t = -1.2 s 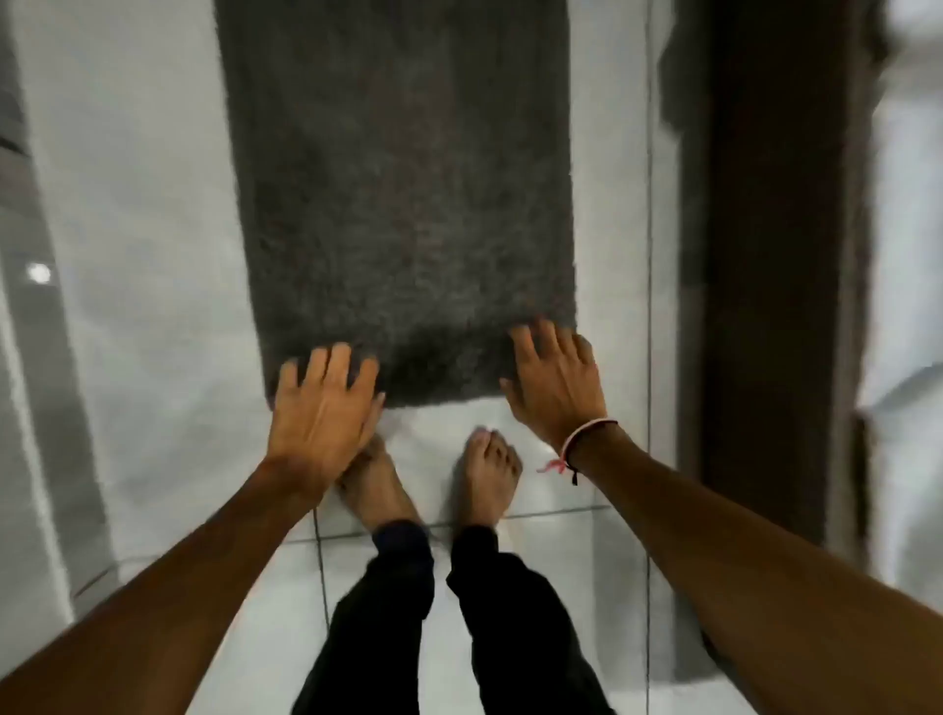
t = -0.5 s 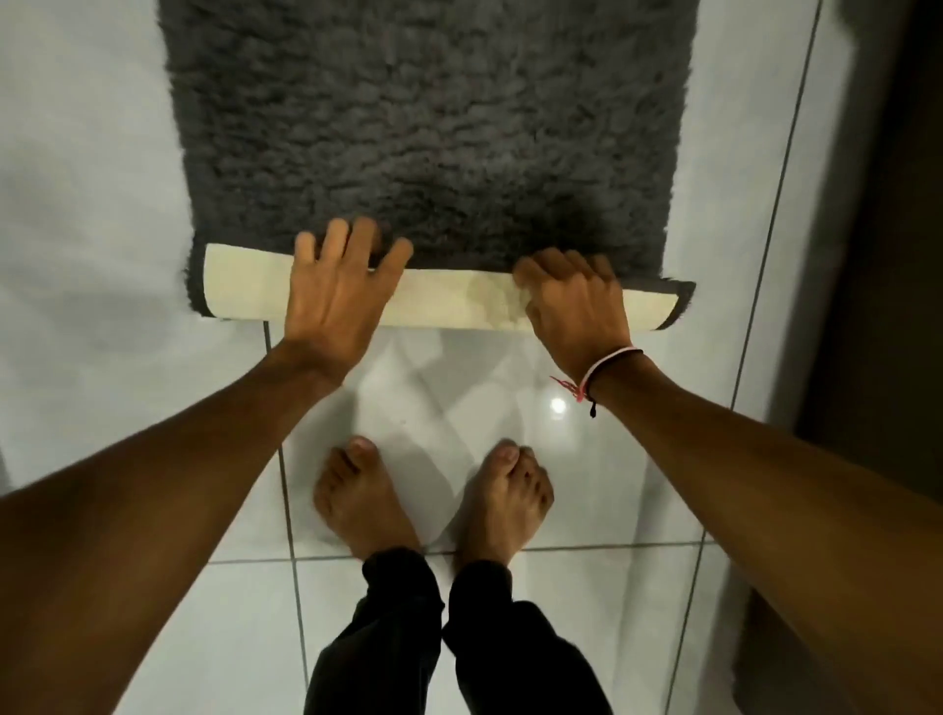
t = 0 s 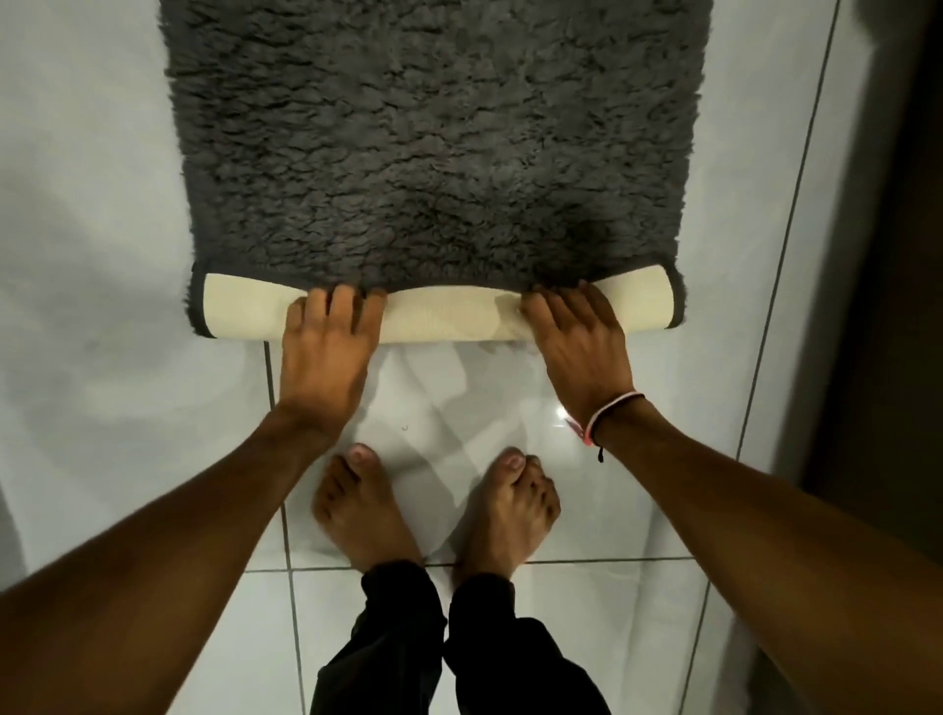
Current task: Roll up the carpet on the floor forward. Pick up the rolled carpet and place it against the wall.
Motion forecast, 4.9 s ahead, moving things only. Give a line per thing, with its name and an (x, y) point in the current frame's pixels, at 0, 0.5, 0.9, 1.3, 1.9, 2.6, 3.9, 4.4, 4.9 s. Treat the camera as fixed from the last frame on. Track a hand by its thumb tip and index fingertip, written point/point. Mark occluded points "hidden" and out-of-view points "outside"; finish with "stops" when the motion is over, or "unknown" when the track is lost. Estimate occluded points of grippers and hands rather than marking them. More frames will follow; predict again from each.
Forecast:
gray shaggy carpet with cream backing: (436, 170) (428, 126) (419, 193) (415, 149) (411, 238) (411, 359) hidden hidden hidden
left hand: (342, 368)/(363, 296) (362, 332)/(330, 255) (319, 428)/(346, 347) (328, 355)/(321, 231) (264, 362)/(290, 267) (289, 421)/(324, 328) unknown
right hand: (550, 338)/(537, 306) (497, 328)/(537, 257) (523, 394)/(511, 344) (474, 363)/(500, 248) (483, 374)/(501, 289) (490, 416)/(504, 322) unknown

